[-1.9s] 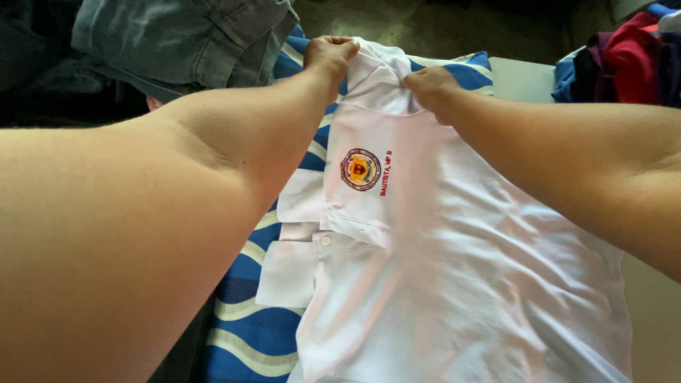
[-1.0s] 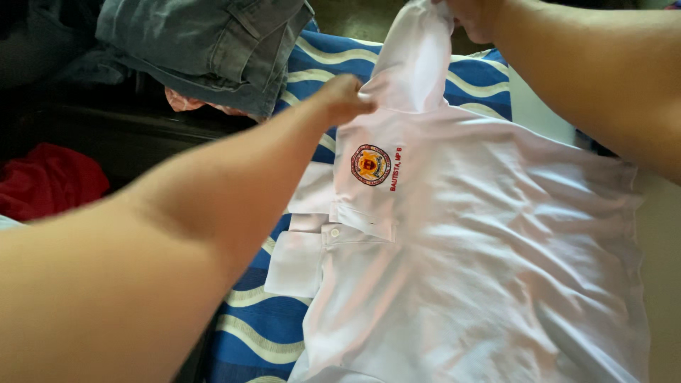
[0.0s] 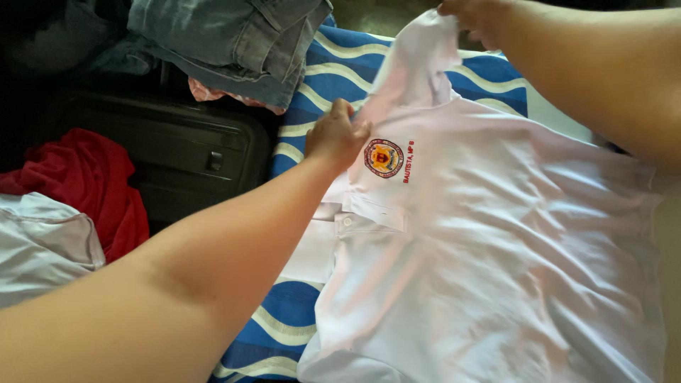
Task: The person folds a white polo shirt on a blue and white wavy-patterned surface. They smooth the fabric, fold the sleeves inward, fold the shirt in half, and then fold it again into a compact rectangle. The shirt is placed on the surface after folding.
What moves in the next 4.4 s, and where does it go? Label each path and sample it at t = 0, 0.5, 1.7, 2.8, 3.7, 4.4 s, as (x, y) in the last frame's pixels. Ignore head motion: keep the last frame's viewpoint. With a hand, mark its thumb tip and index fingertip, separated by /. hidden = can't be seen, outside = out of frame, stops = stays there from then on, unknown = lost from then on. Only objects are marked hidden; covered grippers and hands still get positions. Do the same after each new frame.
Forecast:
white polo shirt: (481, 234) (478, 245) (483, 256) (479, 252) stops
left hand: (368, 123)/(348, 110) (353, 195)/(361, 173) (371, 235)/(365, 230) (367, 223)/(369, 226) (372, 222)/(375, 225) (367, 220)/(371, 220)
right hand: (440, 13)/(444, 11) (404, 219)/(403, 190) (376, 227)/(382, 209) (372, 218)/(378, 211) (390, 221)/(381, 222) (382, 226)/(375, 223)

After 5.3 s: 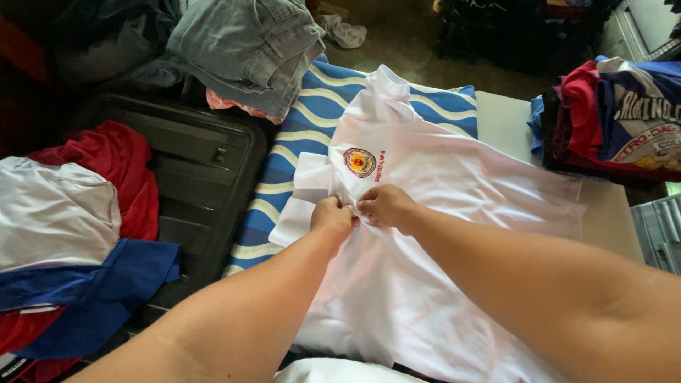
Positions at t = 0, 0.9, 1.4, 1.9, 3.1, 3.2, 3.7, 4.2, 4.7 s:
left hand: (352, 206)/(355, 208) (354, 206)/(350, 211) (354, 207)/(346, 200) (354, 209)/(350, 206) (326, 209)/(327, 212) (330, 205)/(327, 201) (332, 202)/(329, 200) (332, 196)/(331, 196) (330, 192)/(330, 193)
right hand: (358, 205)/(359, 209) (357, 206)/(359, 211) (357, 206)/(360, 215) (358, 205)/(359, 210) (343, 214)/(349, 196) (340, 213)/(344, 193) (335, 198)/(339, 193) (342, 195)/(342, 197) (342, 186)/(341, 195)

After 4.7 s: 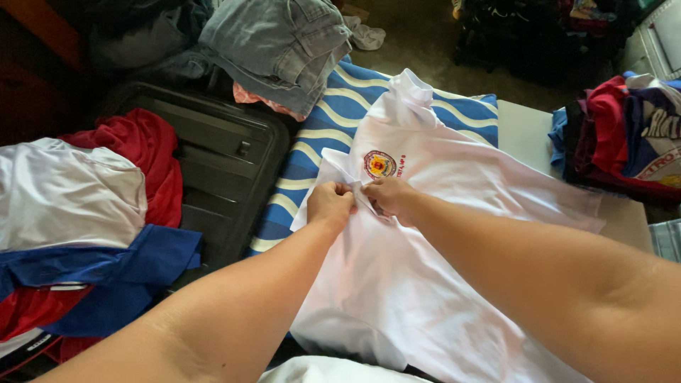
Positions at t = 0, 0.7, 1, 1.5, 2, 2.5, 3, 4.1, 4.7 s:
left hand: (351, 194)/(352, 195) (357, 192)/(354, 203) (354, 193)/(353, 198) (353, 198)/(348, 199) (352, 199)/(348, 200) (354, 203)/(351, 206) (352, 203)/(354, 201) (353, 202)/(353, 211) (330, 212)/(331, 191)
right hand: (362, 189)/(361, 198) (369, 199)/(362, 197) (368, 202)/(361, 197) (360, 199)/(357, 199) (354, 198)/(356, 202) (356, 196)/(360, 204) (357, 201)/(360, 209) (359, 202)/(361, 206) (363, 215)/(354, 194)

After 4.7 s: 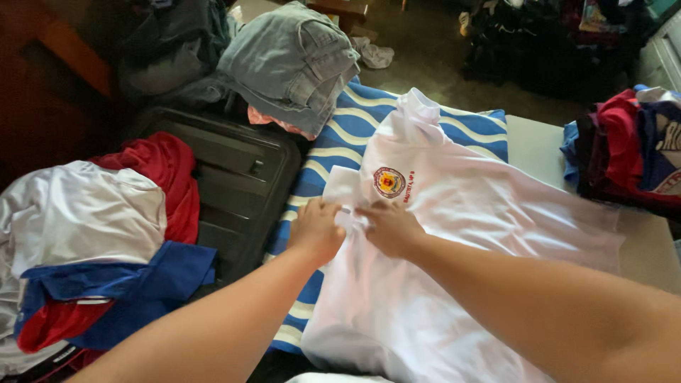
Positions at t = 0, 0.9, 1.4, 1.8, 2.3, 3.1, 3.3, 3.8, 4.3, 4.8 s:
white polo shirt: (465, 259) (473, 268) (460, 267) (459, 254) (459, 244) (460, 255) (460, 248) (468, 270) stops
left hand: (335, 230)/(336, 209) (321, 224)/(309, 208) (389, 222)/(392, 196) (400, 232)/(399, 202) (400, 230)/(399, 201) (399, 233)/(399, 204) (397, 230)/(397, 202) (381, 289)/(387, 253) (364, 312)/(366, 269) (360, 306)/(361, 269)
right hand: (367, 233)/(358, 212) (450, 343)/(449, 293) (445, 255)/(452, 221) (429, 158)/(439, 136) (433, 121)/(437, 116) (420, 148)/(427, 124) (434, 194)/(438, 161) (483, 331)/(495, 292) outside/(583, 372) outside

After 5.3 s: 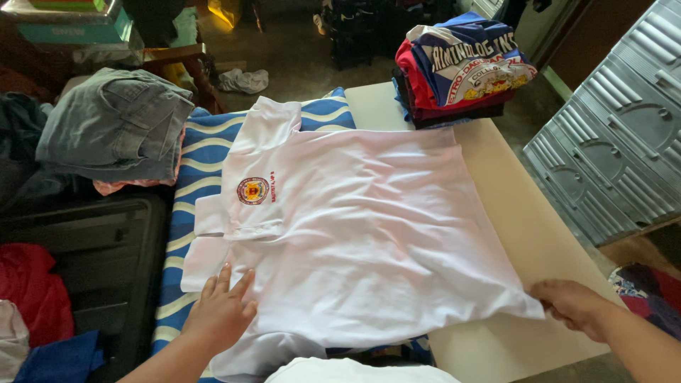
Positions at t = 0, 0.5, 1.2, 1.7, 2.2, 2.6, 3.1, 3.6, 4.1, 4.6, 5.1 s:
left hand: (252, 306)/(248, 271) (278, 296)/(281, 259) (343, 282)/(353, 256) (337, 283)/(348, 259) (333, 285)/(339, 253) (274, 319)/(277, 279) (207, 375)/outside (226, 372)/(236, 370) outside (211, 355)/(233, 360) (195, 306)/(212, 303)
right hand: (532, 289)/(530, 298) (518, 300)/(527, 293) (514, 297)/(511, 282) (542, 266)/(534, 264) (539, 311)/(531, 301) (544, 284)/(534, 281) (533, 301)/(534, 309) (530, 302)/(535, 301) (530, 300)/(532, 305) (548, 297)/(544, 300) (554, 289)/(548, 294)

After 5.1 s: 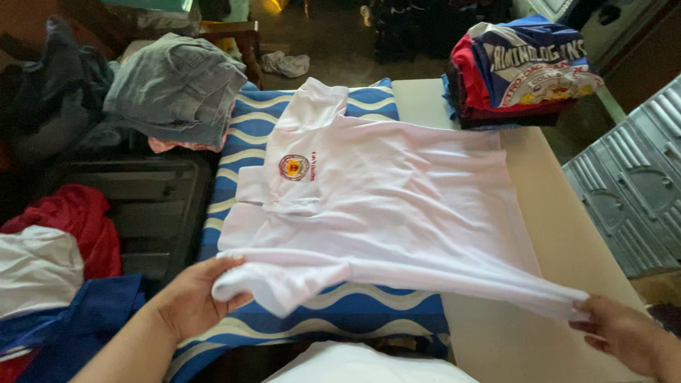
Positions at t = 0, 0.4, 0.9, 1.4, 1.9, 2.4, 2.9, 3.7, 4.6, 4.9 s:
white polo shirt: (375, 213) (378, 202) (382, 194) (381, 194) (378, 189) (369, 187) (370, 186) (366, 186) (380, 192) (380, 195)
left hand: (238, 258)/(251, 260) (249, 202)/(259, 207) (260, 170)/(273, 174) (264, 158)/(271, 172) (269, 254)/(263, 240) (243, 233)/(221, 216) (225, 222)/(223, 225) (258, 228)/(250, 236) (254, 238)/(248, 226) (240, 234)/(232, 237)
right hand: (584, 303)/(577, 307) (575, 233)/(573, 231) (548, 196)/(549, 199) (539, 200)/(540, 204) (358, 198)/(364, 171) (340, 169)/(342, 176) (347, 168)/(348, 174) (350, 189)/(362, 165) (538, 260)/(538, 266) (552, 266)/(552, 269)

